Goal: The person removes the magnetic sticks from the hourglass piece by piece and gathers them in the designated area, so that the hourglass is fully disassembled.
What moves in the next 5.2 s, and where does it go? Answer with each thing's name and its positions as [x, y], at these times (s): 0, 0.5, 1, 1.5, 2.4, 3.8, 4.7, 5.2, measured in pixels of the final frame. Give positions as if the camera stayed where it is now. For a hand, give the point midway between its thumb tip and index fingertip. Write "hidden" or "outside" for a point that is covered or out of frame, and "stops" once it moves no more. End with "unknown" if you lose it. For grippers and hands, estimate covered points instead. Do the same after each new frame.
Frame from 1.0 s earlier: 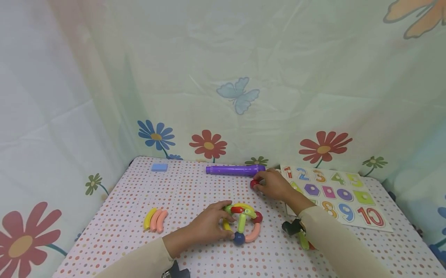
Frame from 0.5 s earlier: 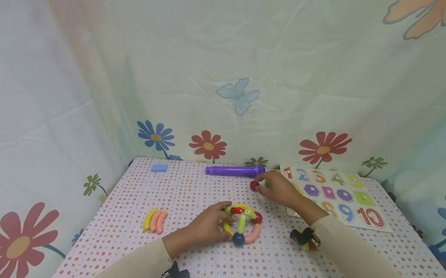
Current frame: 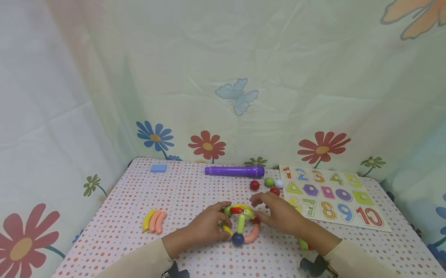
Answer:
light green magnetic stick: [249, 213] [248, 213] [250, 211] [251, 211] [273, 203] [326, 231] [321, 236] hidden
right hand: [262, 209] [257, 215] [258, 213] [258, 213] [280, 205] [330, 232] [321, 228] [282, 215]

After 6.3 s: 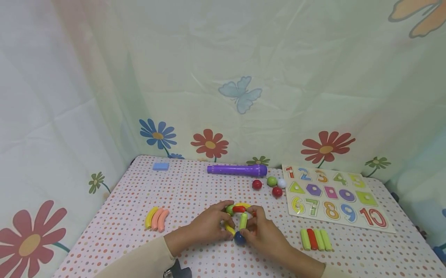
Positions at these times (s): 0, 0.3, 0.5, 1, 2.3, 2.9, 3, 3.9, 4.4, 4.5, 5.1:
light green magnetic stick: [243, 222] [244, 221] [244, 221] [251, 222] [314, 222] [332, 232] [333, 233] [331, 236] [331, 237] stops
right hand: [253, 222] [252, 222] [252, 224] [259, 223] [321, 224] [338, 232] [338, 234] [328, 230] [280, 213] [272, 213] [251, 212]

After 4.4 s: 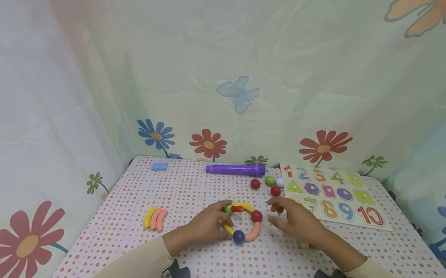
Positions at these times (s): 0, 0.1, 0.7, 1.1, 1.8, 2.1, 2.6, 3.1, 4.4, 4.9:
red magnetic stick: [237, 208] [237, 208] [237, 209] [237, 209] [237, 209] [238, 209] [258, 201] [291, 204] [342, 232] [340, 239]
left hand: [241, 233] [241, 234] [240, 233] [239, 218] [241, 208] stops
right hand: [278, 212] [270, 212] [250, 212] [249, 212] [249, 213] [250, 213] [272, 204] [305, 209] [358, 242] [356, 250]

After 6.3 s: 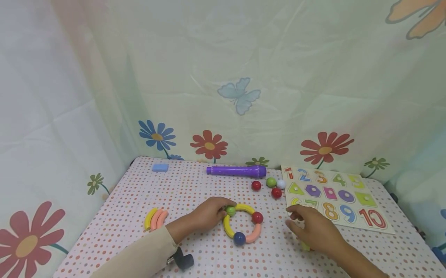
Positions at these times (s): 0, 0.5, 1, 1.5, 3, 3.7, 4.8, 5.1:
green magnetic ball: [231, 211] [230, 212] [229, 212] [228, 211] [208, 180] stops
left hand: [241, 209] [240, 211] [240, 211] [240, 211] [218, 179] [214, 176] [238, 224] [240, 229]
right hand: [296, 218] [264, 221] [262, 221] [261, 223] [262, 224] [262, 224] [261, 227] [261, 228]

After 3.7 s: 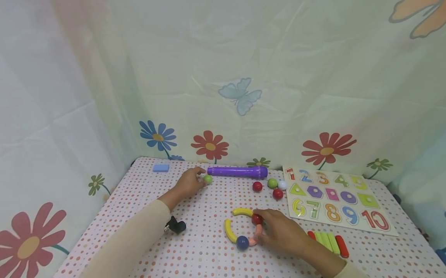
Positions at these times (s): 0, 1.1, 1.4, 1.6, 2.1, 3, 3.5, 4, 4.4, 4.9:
yellow curved magnetic stick: [229, 231] [227, 225] [227, 225] [227, 225] [227, 224] [215, 219] [199, 220] [183, 221] [173, 222] [167, 223]
left hand: [215, 177] [239, 225] [241, 230] [241, 230] [241, 231] [229, 220] [212, 220] [196, 222] [186, 223] [181, 223]

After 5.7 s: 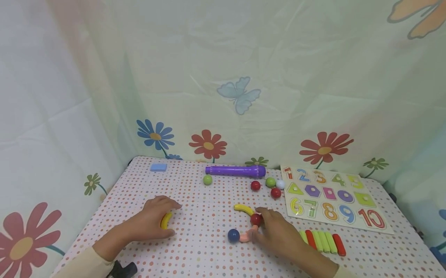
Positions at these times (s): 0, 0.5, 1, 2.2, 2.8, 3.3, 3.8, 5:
yellow curved magnetic stick: [244, 208] [244, 208] [232, 217] [226, 236] [225, 238] [210, 228] [195, 223] [173, 224]
left hand: [189, 220] [217, 222] [229, 221] [239, 241] [239, 241] [224, 229] [209, 225] [186, 225]
right hand: [263, 223] [265, 222] [260, 221] [260, 234] stops

